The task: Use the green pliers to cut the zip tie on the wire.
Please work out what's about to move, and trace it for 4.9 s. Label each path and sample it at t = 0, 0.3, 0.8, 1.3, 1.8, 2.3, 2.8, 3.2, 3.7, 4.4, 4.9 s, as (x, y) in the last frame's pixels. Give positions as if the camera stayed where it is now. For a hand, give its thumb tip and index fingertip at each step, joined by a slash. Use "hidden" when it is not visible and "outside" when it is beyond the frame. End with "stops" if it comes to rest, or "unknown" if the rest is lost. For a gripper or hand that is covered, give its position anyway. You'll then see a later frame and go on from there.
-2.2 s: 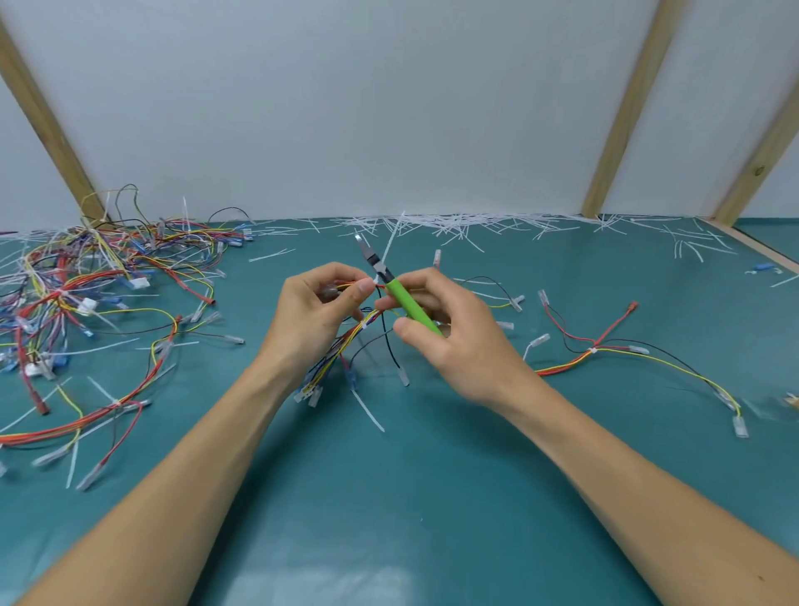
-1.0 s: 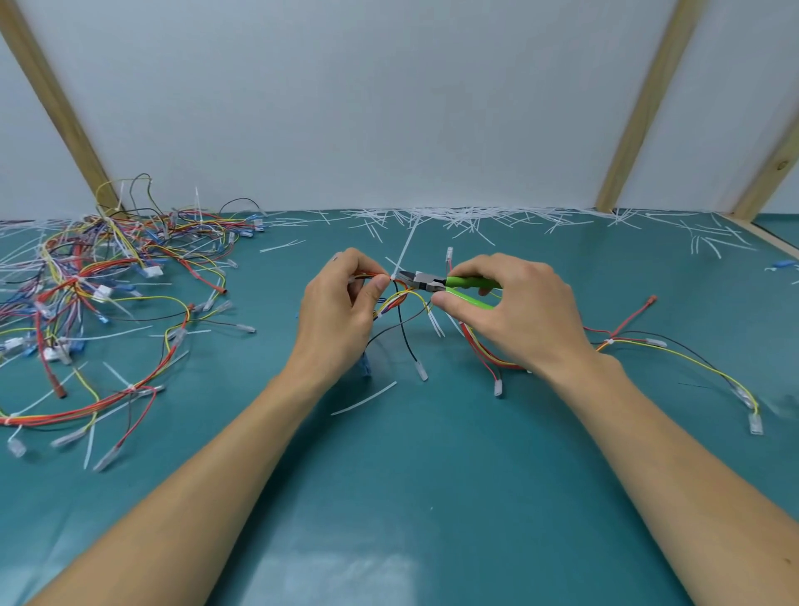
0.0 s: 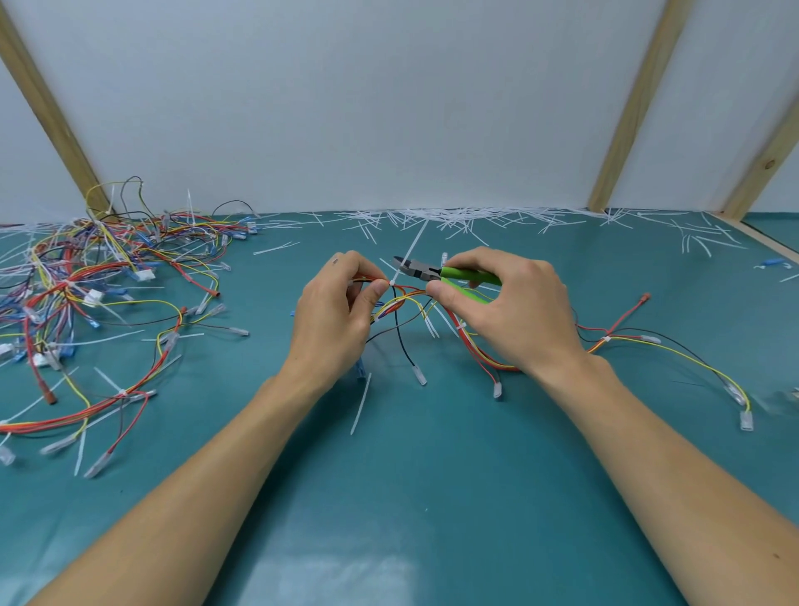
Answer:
green-handled cutting pliers: (451, 279) (450, 280) (446, 293) (447, 298) (465, 305) (463, 307) (462, 308) (462, 308) (463, 307) (461, 305) (480, 278)
right hand: (435, 278)/(448, 270) (433, 278)/(449, 274) (428, 289)/(443, 293) (428, 292)/(451, 304) (426, 284)/(465, 325) (427, 289)/(469, 325) (426, 290)/(465, 329) (427, 292)/(463, 329) (426, 290)/(469, 324) (429, 289)/(465, 319) (452, 259)/(475, 295)

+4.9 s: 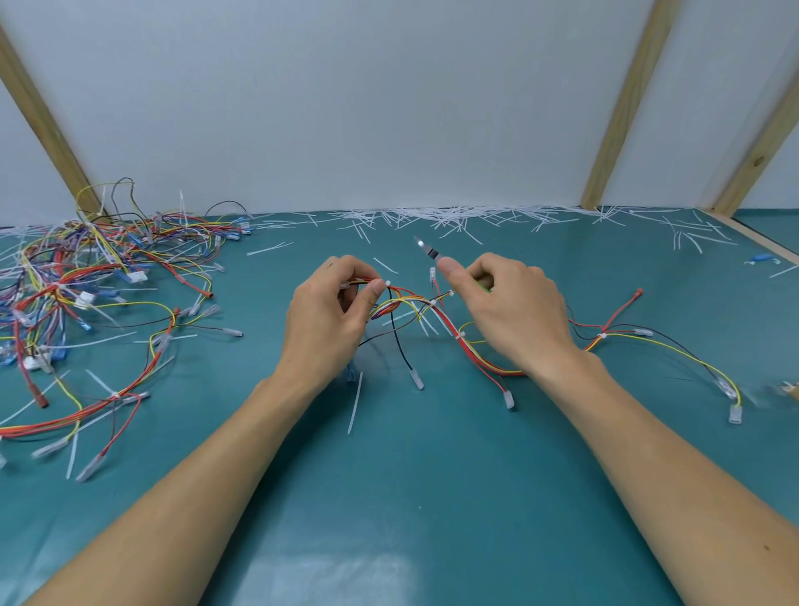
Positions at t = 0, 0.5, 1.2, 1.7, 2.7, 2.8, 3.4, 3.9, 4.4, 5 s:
green-handled cutting pliers: (472, 276) (395, 373) (402, 402) stops
multicolored wire harness: (462, 339) (415, 303) (415, 288) (449, 285) (409, 286) (410, 296) (431, 300) (426, 310) (416, 317) (409, 324)
left hand: (379, 282)/(377, 286) (318, 267)/(328, 261) (368, 265)/(368, 235) (362, 266)/(362, 246) (382, 276)/(384, 288) (384, 282)/(387, 294) (344, 259)/(353, 274) (329, 258)/(331, 276) (378, 265)/(386, 288) (375, 276)/(375, 287)
right hand: (444, 258)/(467, 293) (388, 391)/(394, 375) (418, 295)/(412, 282) (424, 279)/(433, 297) (417, 281)/(411, 290) (415, 288)/(411, 292) (442, 290)/(443, 281) (427, 297)/(426, 301) (414, 305)/(416, 307) (408, 315)/(410, 309)

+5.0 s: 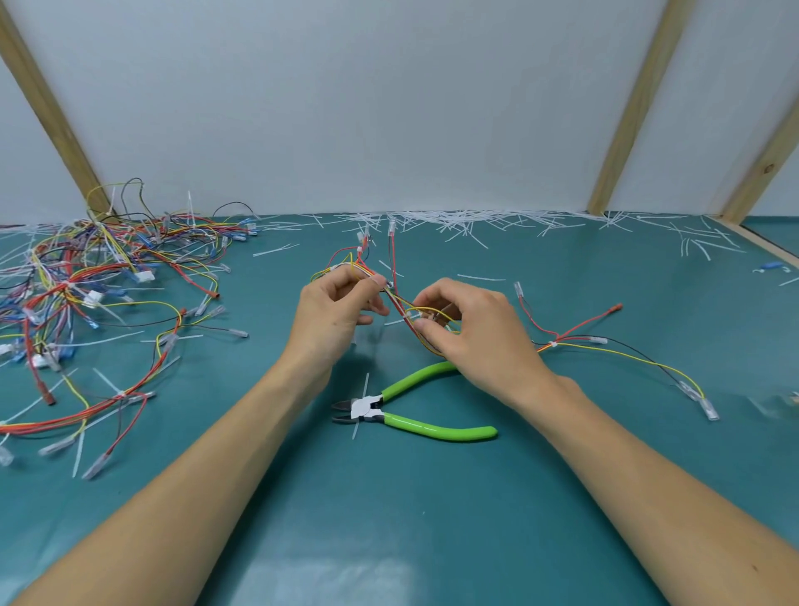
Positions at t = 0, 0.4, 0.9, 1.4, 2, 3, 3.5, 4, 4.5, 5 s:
multicolored wire harness: (415, 327) (397, 332) (408, 324) (411, 336) (405, 305) (412, 273) (404, 300) (397, 286) (374, 335) (371, 363)
left hand: (381, 279)/(382, 290) (339, 257)/(345, 262) (354, 271)/(358, 268) (402, 319)/(407, 330) (362, 261)/(367, 266) (363, 253)/(366, 262) (401, 276)/(400, 308) (338, 246)/(345, 257) (333, 267)/(347, 282) (423, 304)/(452, 311)
right hand: (413, 319)/(415, 313) (425, 323)/(436, 323) (448, 287)/(440, 302) (441, 276)/(432, 292) (431, 296)/(430, 289) (438, 287)/(442, 297) (407, 315)/(417, 310) (418, 309)/(421, 312) (410, 352)/(414, 371) (477, 257)/(453, 298)

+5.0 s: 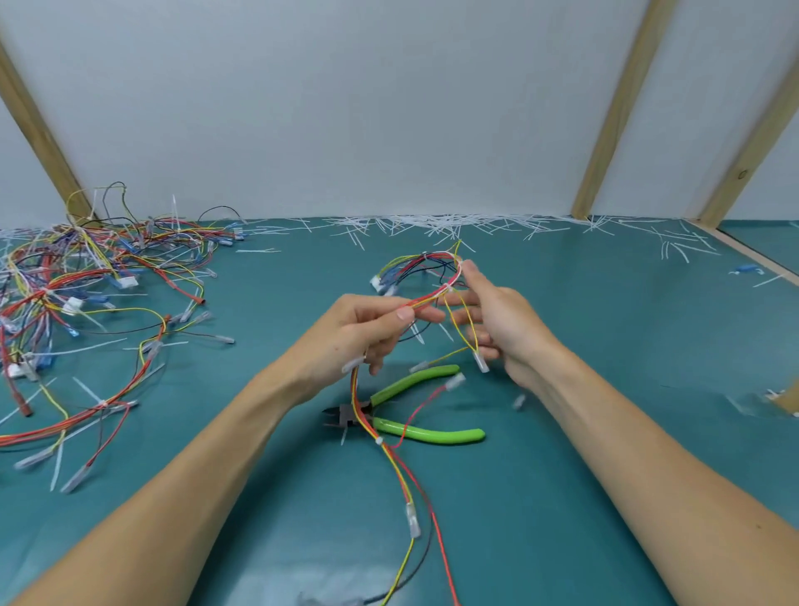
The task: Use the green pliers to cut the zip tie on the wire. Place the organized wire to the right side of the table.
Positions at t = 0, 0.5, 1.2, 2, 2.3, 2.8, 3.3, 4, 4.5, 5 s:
multicolored wire harness: (358, 369) (453, 334) (556, 284) (529, 284) stops
multicolored wire harness: (102, 406) (102, 406) (102, 406) (102, 406) (102, 406) outside (251, 274) (208, 302) (242, 226) (399, 267)
left hand: (411, 308)/(439, 315) (439, 338)/(448, 347) (598, 338)/(589, 350) (354, 305)/(364, 306) (245, 315)/(223, 305) (175, 269)/(169, 266) (185, 299)/(189, 295) (186, 285)/(191, 291) (176, 328)/(179, 312) (246, 270)/(252, 240)
right hand: (463, 261)/(440, 302) (511, 259)/(495, 266) (568, 203)/(564, 215) (397, 255)/(407, 259) (327, 307)/(346, 322) (282, 298)/(282, 259) (348, 255)/(333, 263) (199, 318)/(219, 308) (283, 211)/(259, 252) (447, 223)/(426, 231)

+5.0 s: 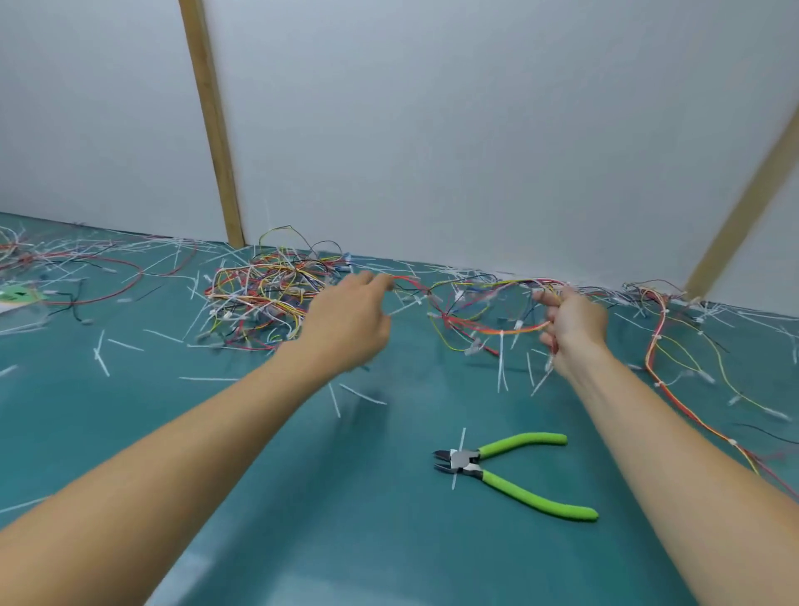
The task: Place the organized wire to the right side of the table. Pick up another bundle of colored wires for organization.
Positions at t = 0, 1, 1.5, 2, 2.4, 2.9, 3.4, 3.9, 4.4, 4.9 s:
multicolored wire harness: (512, 327) (555, 343) (568, 345) (577, 330) (547, 302) (576, 237) (579, 245) (551, 309) (563, 337) (580, 359)
tangled pile of colored wires: (265, 297) (299, 294) (282, 294) (307, 300) stops
left hand: (381, 308)/(388, 283) (342, 358)/(323, 357) (371, 306)/(348, 314) (487, 325)/(514, 322) (430, 244)/(444, 245) (403, 226)/(415, 225) (406, 250)/(409, 252) (430, 284)/(443, 284) (435, 355)/(442, 364) (369, 272)/(387, 280)
right hand: (563, 293)/(542, 298) (624, 303)/(602, 309) (611, 280)/(586, 285) (595, 254)/(573, 251) (586, 287)/(538, 307) (611, 247)/(611, 246) (598, 253)/(598, 281) (591, 313)/(622, 260) (518, 353)/(492, 342) (505, 351)/(494, 348)

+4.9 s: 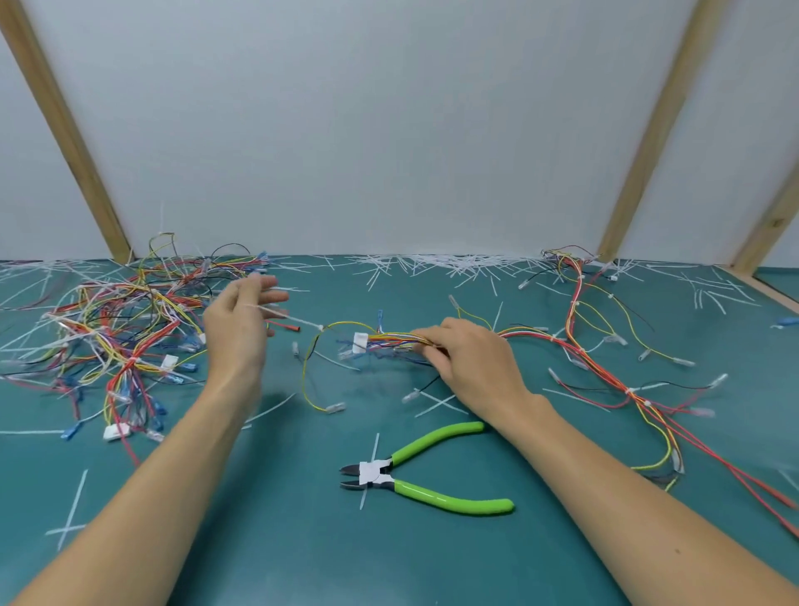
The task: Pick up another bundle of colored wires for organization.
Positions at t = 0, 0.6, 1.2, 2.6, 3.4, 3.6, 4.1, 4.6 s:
multicolored wire harness: (506, 334) (531, 320) (520, 325) (493, 346) (496, 340) (497, 341) (506, 363) (509, 362)
left hand: (254, 276)/(277, 283) (339, 334)/(335, 357) (324, 312)/(341, 335) (372, 352)/(372, 348) (370, 349)/(376, 369) (372, 347)/(379, 369) (376, 359)/(372, 363) (360, 329)/(358, 332)
right hand: (419, 341)/(410, 339) (451, 346)/(435, 325) (447, 346)/(435, 334) (402, 347)/(404, 353) (395, 346)/(392, 342) (398, 349)/(396, 349) (408, 351)/(406, 342) (405, 344)/(408, 323)

